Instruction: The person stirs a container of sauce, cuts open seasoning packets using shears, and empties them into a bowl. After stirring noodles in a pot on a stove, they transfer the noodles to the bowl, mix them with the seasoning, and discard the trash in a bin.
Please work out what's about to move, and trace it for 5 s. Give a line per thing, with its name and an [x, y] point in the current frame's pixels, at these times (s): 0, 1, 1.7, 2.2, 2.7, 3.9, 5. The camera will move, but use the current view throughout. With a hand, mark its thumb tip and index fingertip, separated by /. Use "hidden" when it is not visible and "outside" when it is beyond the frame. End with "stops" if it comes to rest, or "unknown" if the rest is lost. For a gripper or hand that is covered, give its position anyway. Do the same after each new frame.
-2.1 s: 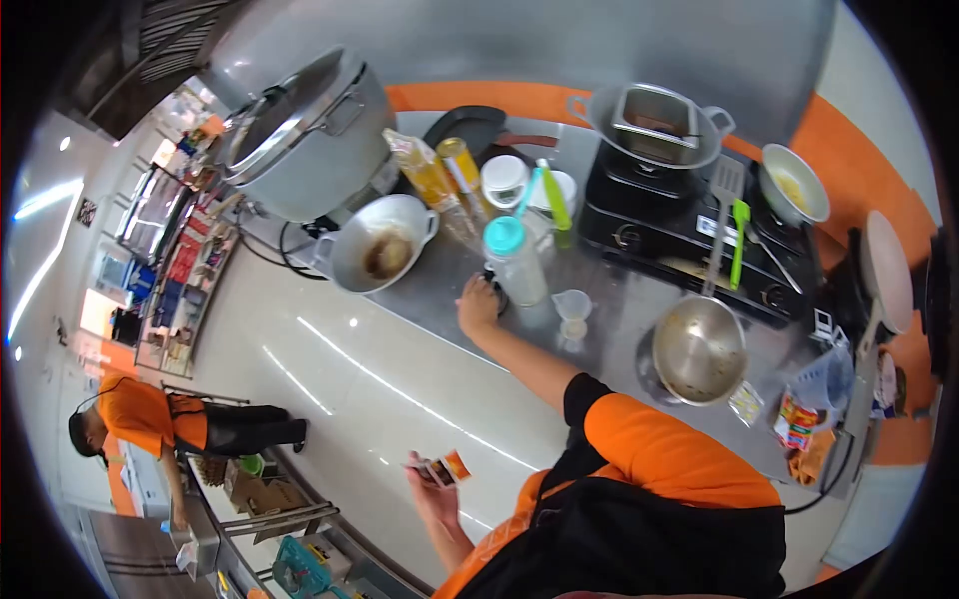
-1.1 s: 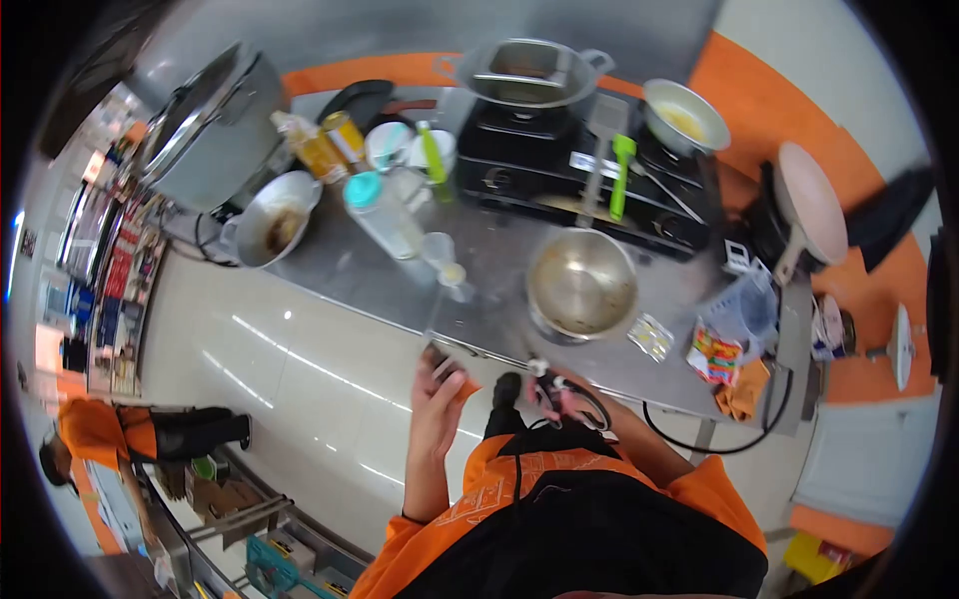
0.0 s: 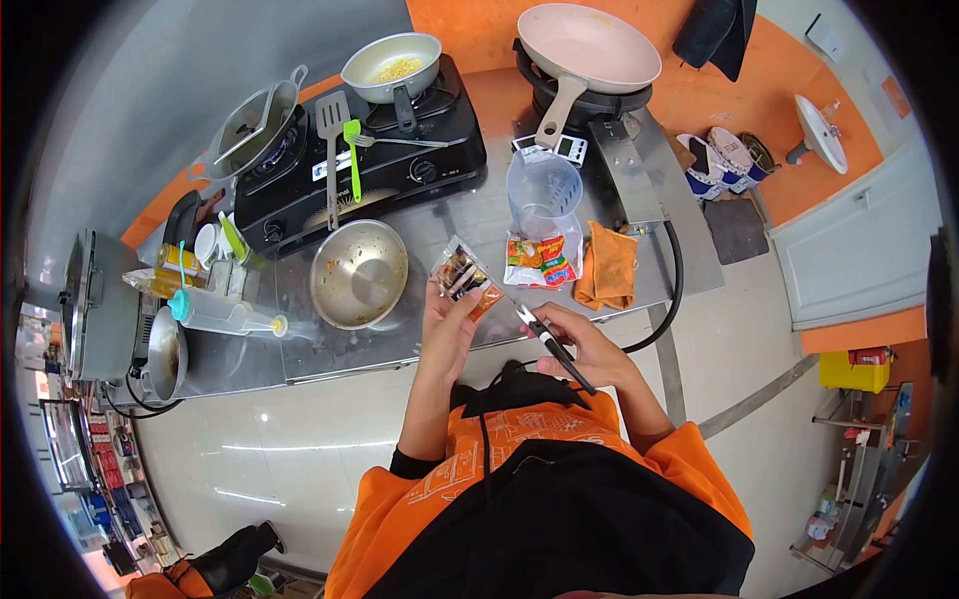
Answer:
black-handled kitchen shears: [542, 335] [540, 340] [535, 332] [532, 328] [530, 327] [525, 323] [522, 332]
clear orange and brown sauce sachet: [468, 282] [476, 292] [478, 294] [482, 293] [485, 298] [466, 294] [466, 304]
left hand: [476, 291]/[460, 263] [489, 306]/[467, 264] [492, 314]/[470, 266] [475, 290]/[471, 266] [479, 295]/[477, 271] [458, 293]/[458, 267] [458, 300]/[457, 274]
right hand: [534, 369]/[528, 327] [531, 372]/[533, 337] [523, 369]/[529, 333] [523, 370]/[530, 324] [523, 360]/[523, 329] [519, 364]/[522, 327] [514, 373]/[518, 333]

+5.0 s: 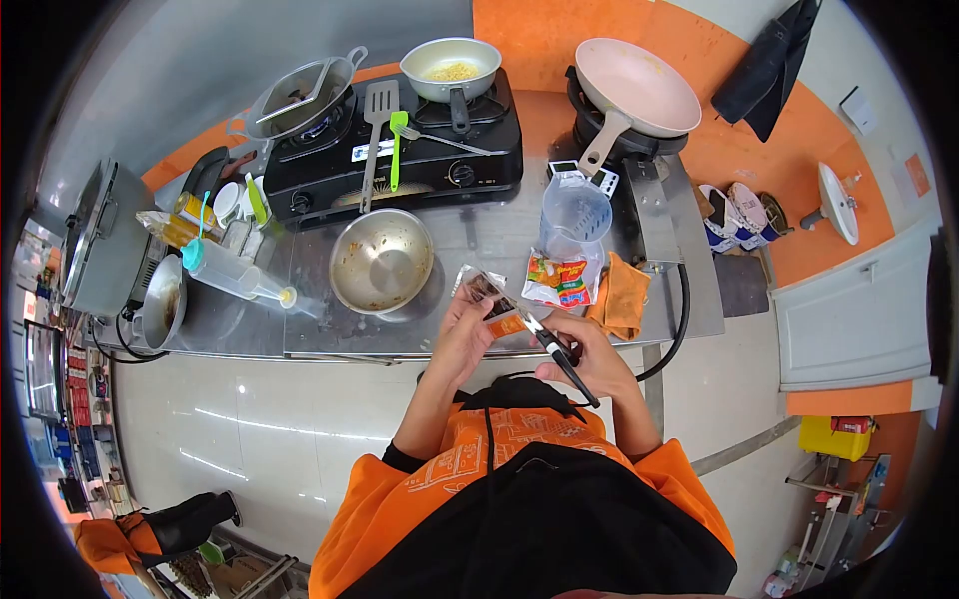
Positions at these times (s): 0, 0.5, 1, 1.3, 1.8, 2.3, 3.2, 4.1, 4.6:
black-handled kitchen shears: [545, 340] [542, 336] [537, 332] [534, 327] [533, 323] [526, 316] [520, 316] [519, 308] [518, 272]
clear orange and brown sauce sachet: [494, 305] [496, 312] [494, 314] [490, 313] [487, 313] [484, 312] [480, 313] [477, 307] [467, 311]
left hand: [489, 300]/[491, 276] [490, 308]/[492, 283] [488, 310]/[491, 286] [484, 309]/[488, 286] [480, 308]/[483, 284] [476, 307]/[480, 283] [446, 284]/[463, 282] [441, 281]/[462, 278] [432, 285]/[448, 281]
right hand: [533, 377]/[540, 341] [529, 382]/[539, 340] [521, 378]/[535, 337] [514, 374]/[532, 335] [512, 369]/[527, 331] [506, 364]/[523, 325] [495, 365]/[523, 328] [494, 343]/[513, 320] [493, 286]/[506, 280]

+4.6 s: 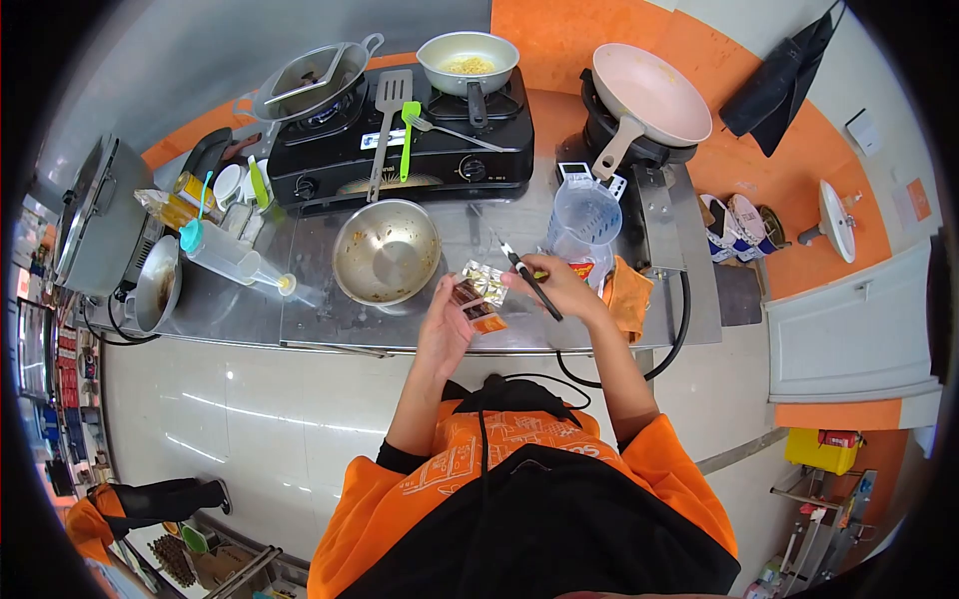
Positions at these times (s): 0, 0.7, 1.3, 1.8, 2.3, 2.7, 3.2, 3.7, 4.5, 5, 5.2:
black-handled kitchen shears: [523, 271] [505, 246] stops
clear orange and brown sauce sachet: [478, 307] [371, 255] [384, 253] [389, 240] [382, 257] [384, 258] [386, 248] [382, 263] [422, 242] [568, 291] [564, 290]
left hand: [444, 279]/[460, 276] [374, 236]/[371, 234] [383, 242]/[385, 238] [379, 236]/[383, 232] [371, 241]/[377, 238] [374, 240]/[379, 237] [367, 240]/[371, 237] [368, 245]/[374, 244] [369, 242]/[371, 215] [490, 297]/[469, 273] [493, 291]/[471, 267]
right hand: [505, 283]/[516, 278] [450, 236]/[454, 218] [389, 251]/[392, 243] [391, 253]/[398, 245] [379, 249]/[387, 244] [387, 255]/[393, 250] [374, 248]/[383, 241] [382, 256]/[391, 258] [422, 244]/[425, 241] [578, 289]/[582, 298] [575, 290]/[584, 303]

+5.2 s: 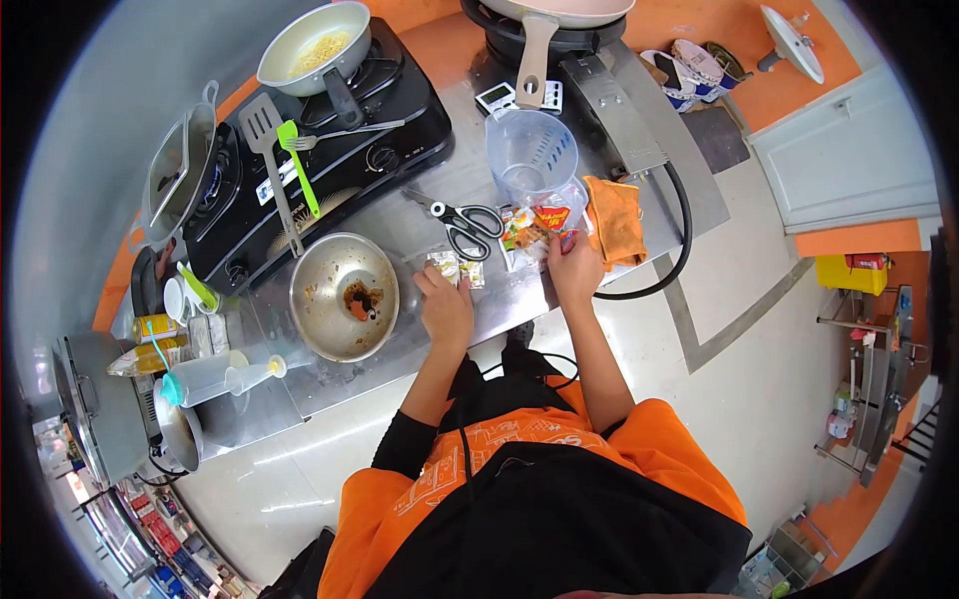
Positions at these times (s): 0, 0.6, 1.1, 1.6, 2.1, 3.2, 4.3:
silver foil seasoning packet: [456, 268] [461, 345] [650, 337] [345, 414] [307, 411] [325, 331] [333, 301]
left hand: [467, 281]/[432, 267] [466, 356]/[447, 324] [310, 387]/[289, 355] [345, 409]/[339, 387] [291, 392]/[293, 392] [281, 302]/[287, 312] [270, 332]/[260, 322]
right hand: [555, 238]/[571, 247] [453, 339]/[466, 326] [513, 322]/[512, 321] [326, 406]/[334, 396] [302, 402]/[301, 396] [334, 312]/[341, 316] [344, 294]/[338, 286]

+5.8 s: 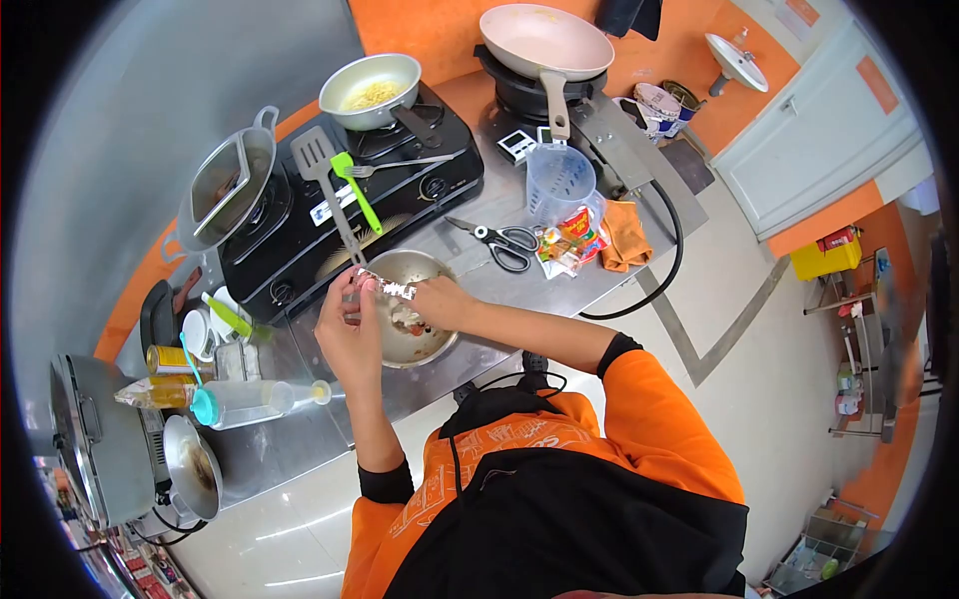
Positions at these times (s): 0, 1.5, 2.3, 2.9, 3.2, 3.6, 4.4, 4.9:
silver foil seasoning packet: [402, 291] hidden [555, 255] stops
metal fork: [399, 165] [390, 163] [366, 74] [384, 82] [383, 64] [383, 75] [379, 91] [397, 74]
left hand: [368, 283]/[360, 270] [358, 485]/[372, 495] [296, 477]/[307, 461] stops
right hand: [419, 316]/[416, 307] [440, 167]/[439, 158] [415, 68]/[431, 74] [403, 64]/[411, 66] [400, 57]/[409, 55] [402, 66]/[409, 63] [397, 75]/[405, 74] [415, 62]/[421, 61]

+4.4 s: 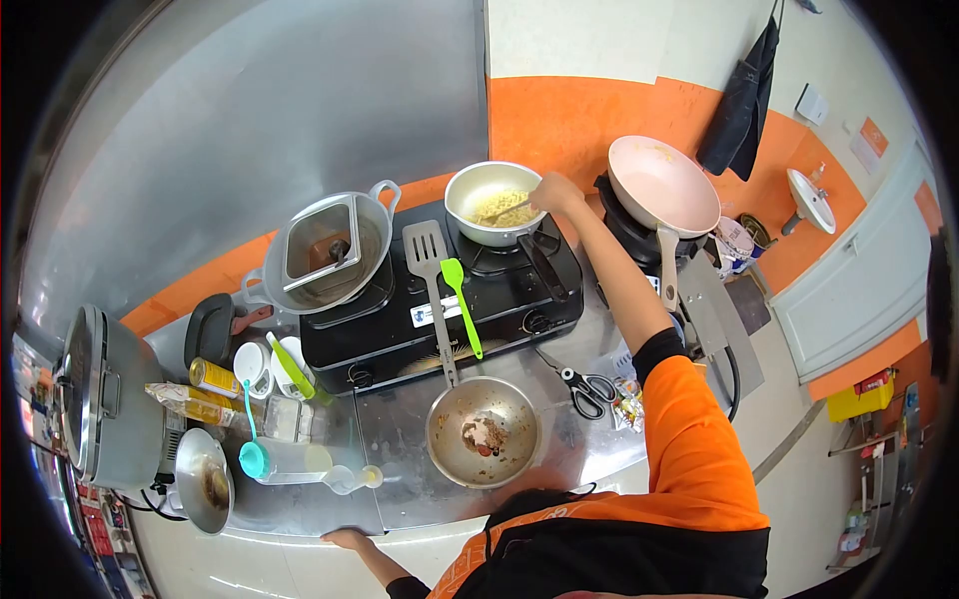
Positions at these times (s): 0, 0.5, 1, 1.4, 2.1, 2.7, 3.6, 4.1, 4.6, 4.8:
metal fork: [509, 210] [532, 200] [516, 175] [511, 203] [530, 202] [497, 172] [525, 178] [522, 210] [533, 203] [535, 207]
left hand: [319, 537]/[329, 525] [319, 538]/[330, 524] [318, 537]/[330, 525] [318, 538]/[329, 525] [318, 538]/[330, 526] [318, 538]/[331, 526] [325, 532]/[326, 527] [318, 538]/[331, 527] [340, 543]/[341, 556] [390, 525]/[373, 526]
right hand: [531, 199]/[537, 199] [552, 193]/[556, 191] [542, 169]/[547, 174] [544, 196]/[546, 197] [543, 195]/[547, 196] [520, 173]/[531, 180] [546, 176]/[555, 182] [549, 201]/[555, 197] [552, 203]/[558, 200] [559, 202]/[562, 198]

